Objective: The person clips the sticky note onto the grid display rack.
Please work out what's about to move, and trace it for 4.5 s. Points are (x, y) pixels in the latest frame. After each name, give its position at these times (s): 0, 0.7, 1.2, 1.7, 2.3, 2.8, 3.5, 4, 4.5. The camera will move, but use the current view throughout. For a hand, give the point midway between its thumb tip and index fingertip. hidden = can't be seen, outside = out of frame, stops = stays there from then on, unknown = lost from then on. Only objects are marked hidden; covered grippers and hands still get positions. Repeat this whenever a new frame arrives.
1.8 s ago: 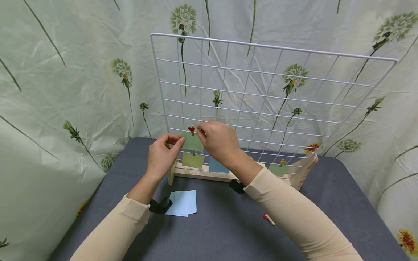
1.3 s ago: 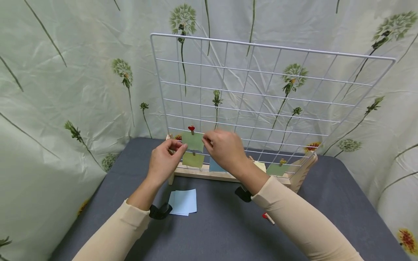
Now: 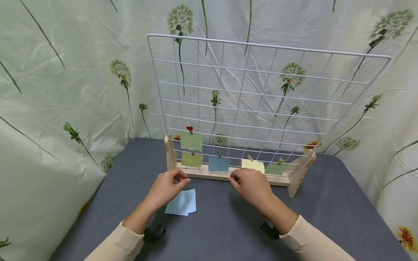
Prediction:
left hand: (186, 182) (177, 198) (176, 201) (175, 203) (175, 204) (175, 205) (175, 206) (172, 200) (172, 199)
right hand: (229, 181) (250, 207) (260, 217) (265, 219) (265, 220) (263, 220) (264, 222) (262, 222) (256, 218)

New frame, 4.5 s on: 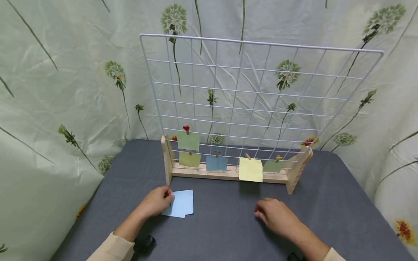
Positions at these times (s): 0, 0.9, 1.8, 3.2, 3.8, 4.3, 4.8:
light blue sticky note: (182, 202) (183, 198) (201, 179) (216, 155) (219, 148) stops
wooden clothespin with red heart: hidden (249, 191) (239, 172) (231, 145) (226, 135) (223, 134) (220, 134)
left hand: (170, 199) (172, 193) (188, 174) (206, 149) (209, 142) stops
right hand: (254, 216) (245, 194) (237, 175) (228, 148) (223, 135) (219, 134) (217, 134)

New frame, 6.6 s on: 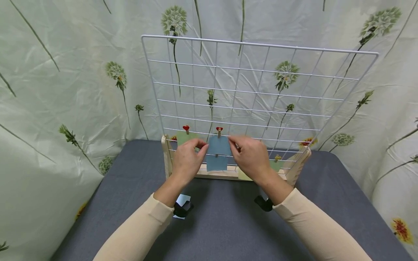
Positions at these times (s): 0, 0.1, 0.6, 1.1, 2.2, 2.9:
left hand: (206, 146) (206, 147) (205, 157) (198, 174) (174, 201) (171, 206)
right hand: (226, 142) (227, 144) (228, 162) (231, 188) (269, 205) (269, 203)

